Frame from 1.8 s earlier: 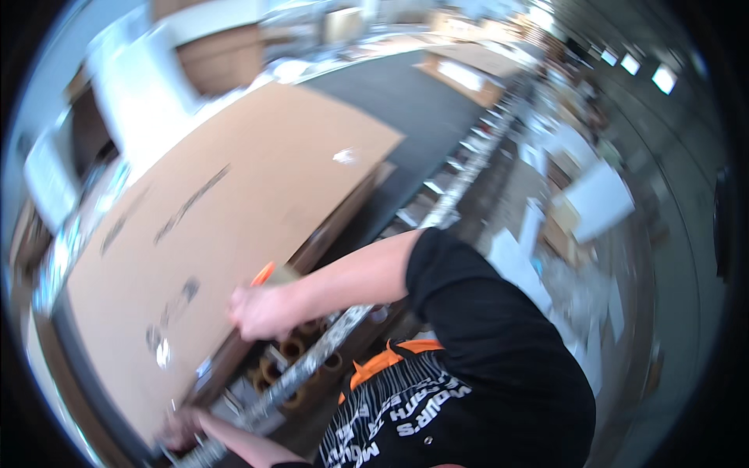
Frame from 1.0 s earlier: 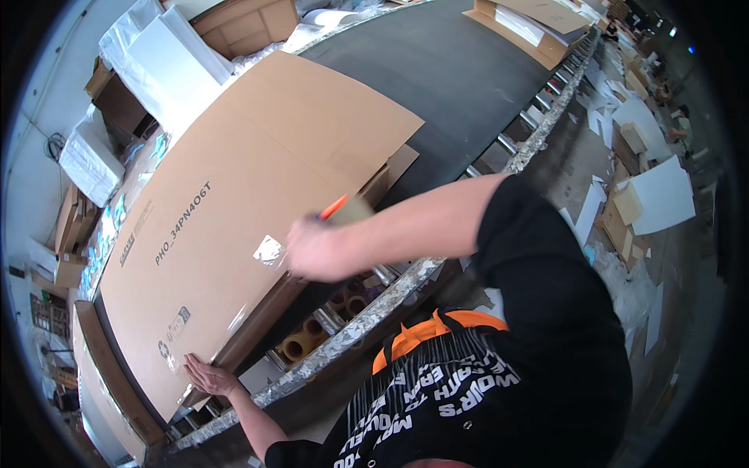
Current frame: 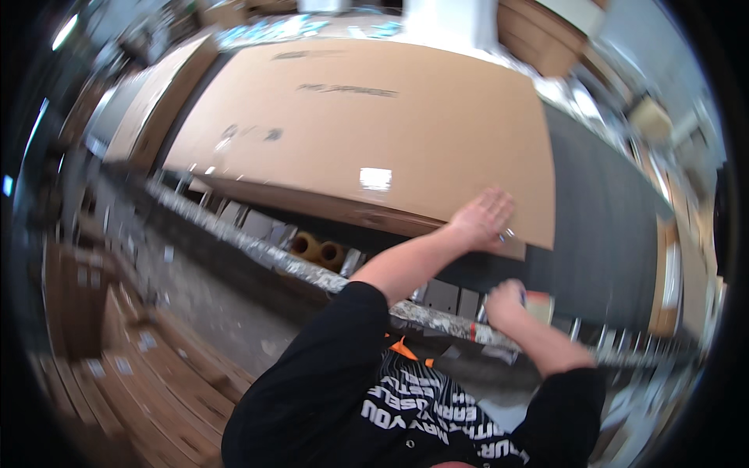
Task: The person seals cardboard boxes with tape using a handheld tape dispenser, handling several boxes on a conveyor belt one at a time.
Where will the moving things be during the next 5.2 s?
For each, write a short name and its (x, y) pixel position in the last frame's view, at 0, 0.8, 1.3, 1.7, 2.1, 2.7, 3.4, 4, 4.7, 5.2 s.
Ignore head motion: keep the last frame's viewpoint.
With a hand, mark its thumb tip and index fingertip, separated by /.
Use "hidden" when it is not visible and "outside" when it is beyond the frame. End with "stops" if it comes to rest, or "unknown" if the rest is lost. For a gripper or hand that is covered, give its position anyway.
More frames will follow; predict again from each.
large flat cardboard box: (369, 135) (369, 135) (369, 135) (382, 128) (352, 156) (345, 141) (338, 177) (298, 175) (297, 164) (294, 166)
blue and orange tape dispenser: (534, 308) (361, 201) (335, 186) (376, 127) (206, 193) stops
left hand: (502, 243)/(509, 204) (225, 195)/(212, 154) (205, 150)/(209, 108) (322, 165)/(318, 133) (325, 169)/(308, 141) (328, 166)/(314, 135) (230, 177)/(223, 160) (190, 293)/(184, 248) (195, 278)/(192, 249) (193, 285)/(187, 253)
right hand: (498, 318)/(499, 308) (401, 210)/(411, 177) (314, 178)/(344, 166) (375, 116)/(388, 118) (456, 105)/(480, 95) (491, 84)/(499, 90) (471, 175)/(483, 181) (318, 325)/(350, 336) (321, 343)/(347, 353) (294, 339)/(299, 335)

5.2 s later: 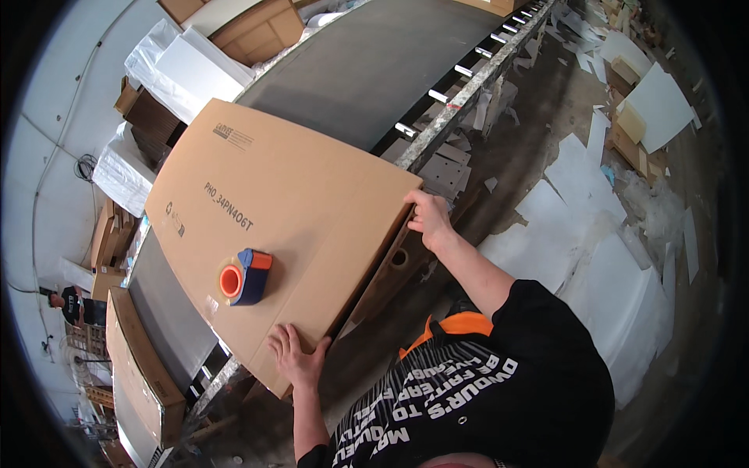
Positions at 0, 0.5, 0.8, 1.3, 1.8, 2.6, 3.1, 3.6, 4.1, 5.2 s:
large flat cardboard box: (269, 228) (261, 238) (264, 233) (267, 242) (270, 240) (255, 246) (257, 246) (249, 249) (254, 250) (254, 264)
blue and orange tape dispenser: (243, 278) (243, 278) (240, 270) (367, 186) (450, 258) (441, 312) (371, 358) (290, 380) (335, 375) (387, 344)
left hand: (323, 342)/(286, 326) (386, 254)/(361, 226) (390, 250)/(365, 221) (385, 250)/(359, 222) (377, 260)/(356, 223) (368, 264)/(360, 205) (295, 386)/(262, 366) (292, 388)/(240, 365) (289, 390)/(280, 363) (277, 403)/(262, 380)
right hand: (407, 195)/(407, 202) (283, 271)/(299, 248) (239, 277)/(269, 255) (375, 180)/(355, 135) (446, 262)/(439, 246) (438, 314)/(432, 296) (372, 367)/(363, 339) (266, 389)/(266, 372) (315, 397)/(316, 389) (395, 345)/(379, 314)

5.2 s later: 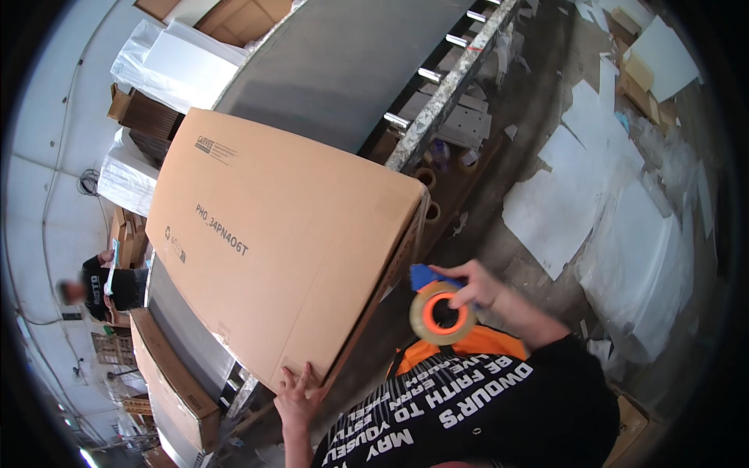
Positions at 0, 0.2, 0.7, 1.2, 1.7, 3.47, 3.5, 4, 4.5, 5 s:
large flat cardboard box: (279, 240) (263, 242) (263, 242) (263, 242) (263, 242) (263, 242) (263, 242) (263, 242) (253, 263) (240, 275)
blue and orange tape dispenser: (440, 308) (391, 309) (370, 345) (316, 429) (279, 400) (277, 410) (283, 414) (456, 430) (468, 363) (401, 234)
left hand: (324, 389)/(305, 366) (379, 320)/(392, 297) (413, 231)/(416, 219) (321, 393)/(325, 383) (298, 390)/(323, 392) (306, 418)/(322, 409) (311, 422)/(328, 410) (342, 313)/(355, 285) (366, 304)/(356, 253) (405, 266)/(350, 218)
right hand: (452, 308)/(429, 275) (403, 310)/(399, 271) (380, 347)/(377, 307) (320, 434)/(325, 408) (278, 404)/(276, 391) (280, 410)/(269, 399) (284, 414)/(273, 403) (453, 439)/(473, 422) (469, 374)/(487, 344) (413, 226)/(379, 211)

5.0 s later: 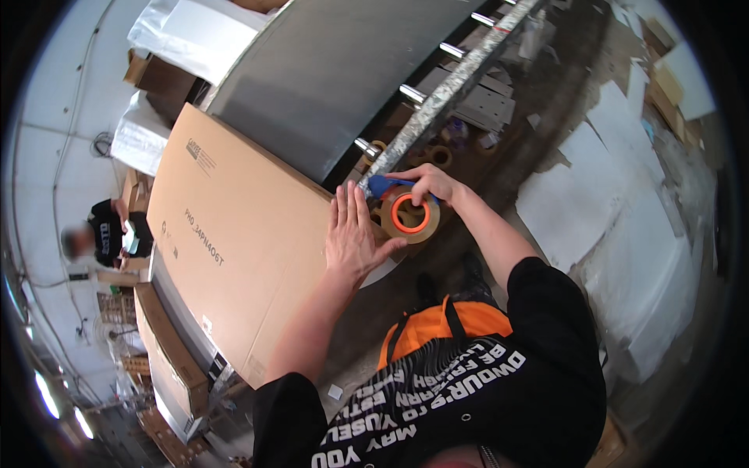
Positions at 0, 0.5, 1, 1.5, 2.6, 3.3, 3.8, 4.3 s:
large flat cardboard box: (240, 240) (247, 230) (242, 225) (234, 242) (216, 285) (230, 236) (243, 222) (209, 229)
blue and orange tape dispenser: (406, 209) (371, 316) (395, 219) (349, 353) (301, 242) (285, 253) (262, 255) (267, 59)
left hand: (407, 243)/(354, 188) (380, 251)/(367, 241) (389, 254)/(358, 208) (375, 250)/(363, 251) (257, 396)/(265, 375) (227, 358)/(224, 350) (204, 329)/(207, 324) (287, 355)/(276, 346)
right hand: (418, 202)/(385, 183) (394, 329)/(384, 324) (401, 224)/(367, 221) (367, 357)/(340, 354) (334, 229)/(322, 188) (324, 249)/(325, 208) (295, 258)/(335, 220) (279, 46)/(285, 35)

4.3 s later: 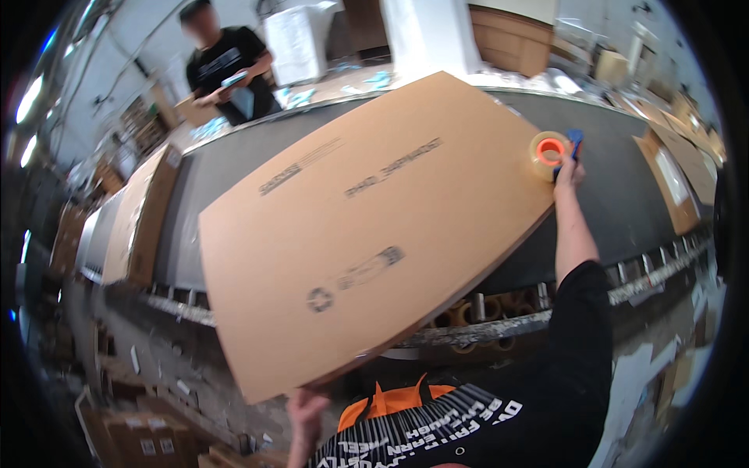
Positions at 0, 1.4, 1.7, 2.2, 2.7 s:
large flat cardboard box: (369, 222) (364, 264) (390, 307) (385, 287) (393, 298)
blue and orange tape dispenser: (554, 154) (426, 309) stops
left hand: (322, 398)/(312, 379) (237, 232)/(231, 239) (249, 320)/(254, 321) (276, 336)/(261, 323) (372, 372)/(395, 344)
right hand: (562, 152)/(566, 146) (393, 363)/(441, 351) (453, 385)/(480, 347) (453, 361)/(450, 364) (486, 402)/(468, 395)

